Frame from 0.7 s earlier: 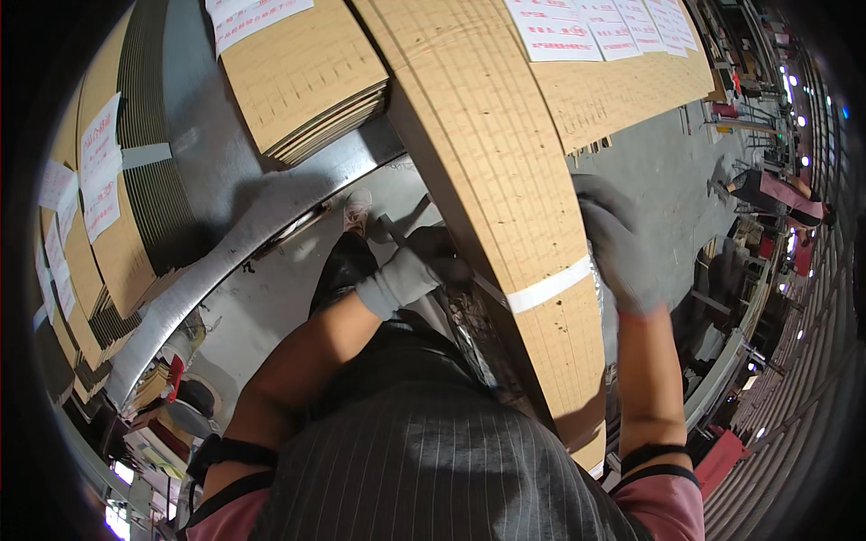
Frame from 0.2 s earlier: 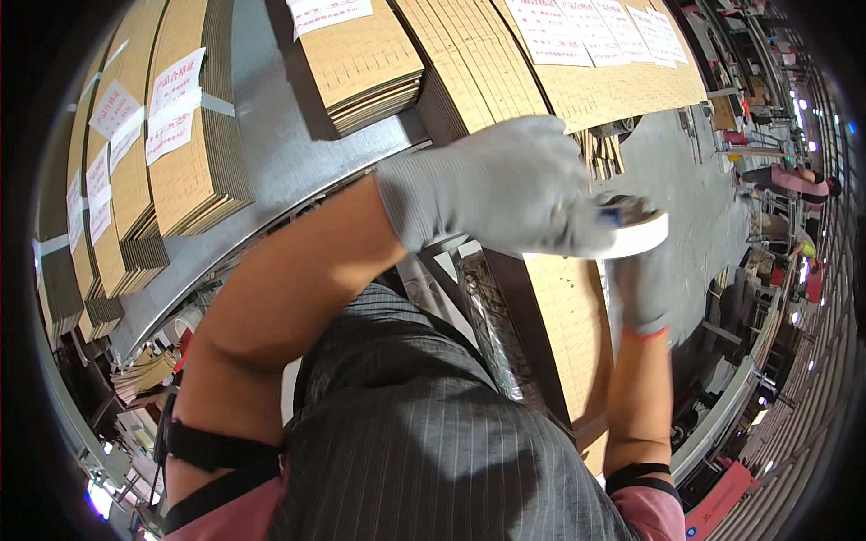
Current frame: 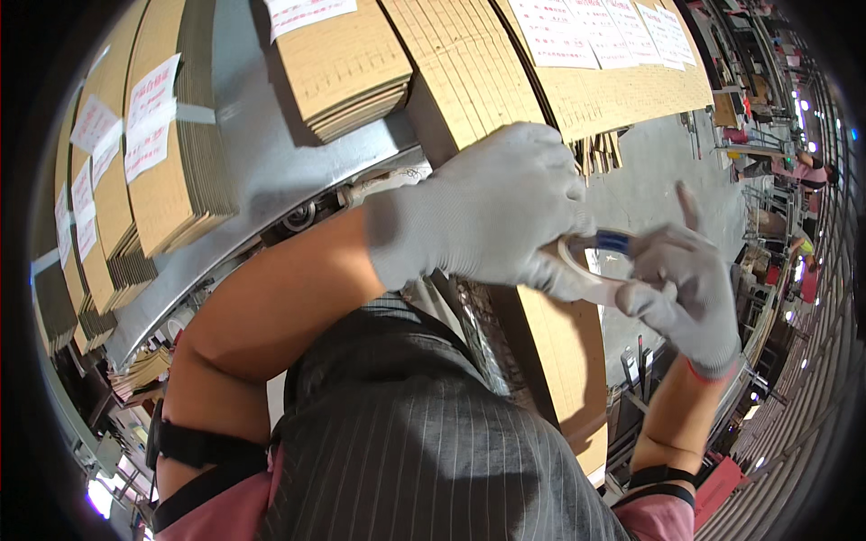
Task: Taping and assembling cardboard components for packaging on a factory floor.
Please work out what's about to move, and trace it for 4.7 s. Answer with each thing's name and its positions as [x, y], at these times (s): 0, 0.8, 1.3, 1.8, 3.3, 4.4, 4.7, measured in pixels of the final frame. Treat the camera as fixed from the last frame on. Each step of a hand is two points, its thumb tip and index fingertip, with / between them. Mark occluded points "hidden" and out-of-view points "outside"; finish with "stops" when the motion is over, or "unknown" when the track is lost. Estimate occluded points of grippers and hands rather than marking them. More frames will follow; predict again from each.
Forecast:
bundle of long brown cardboard strips: [548, 298] [548, 298] [548, 298] [502, 265] [527, 420] outside outside
white tape roll with blue core: [598, 260] [616, 226] hidden hidden [652, 61] hidden hidden
left hand: [568, 299]/[571, 227] [585, 402]/[574, 377] [425, 250]/[430, 249] [475, 275]/[475, 249] [459, 373]/[501, 308] [258, 520]/[266, 531] [247, 507]/[247, 503]
right hand: [617, 293]/[634, 283] [619, 239]/[620, 241] [581, 201]/[574, 195] [503, 302]/[501, 220] [548, 484]/[543, 457] outside/[321, 535] [277, 539]/[288, 531]

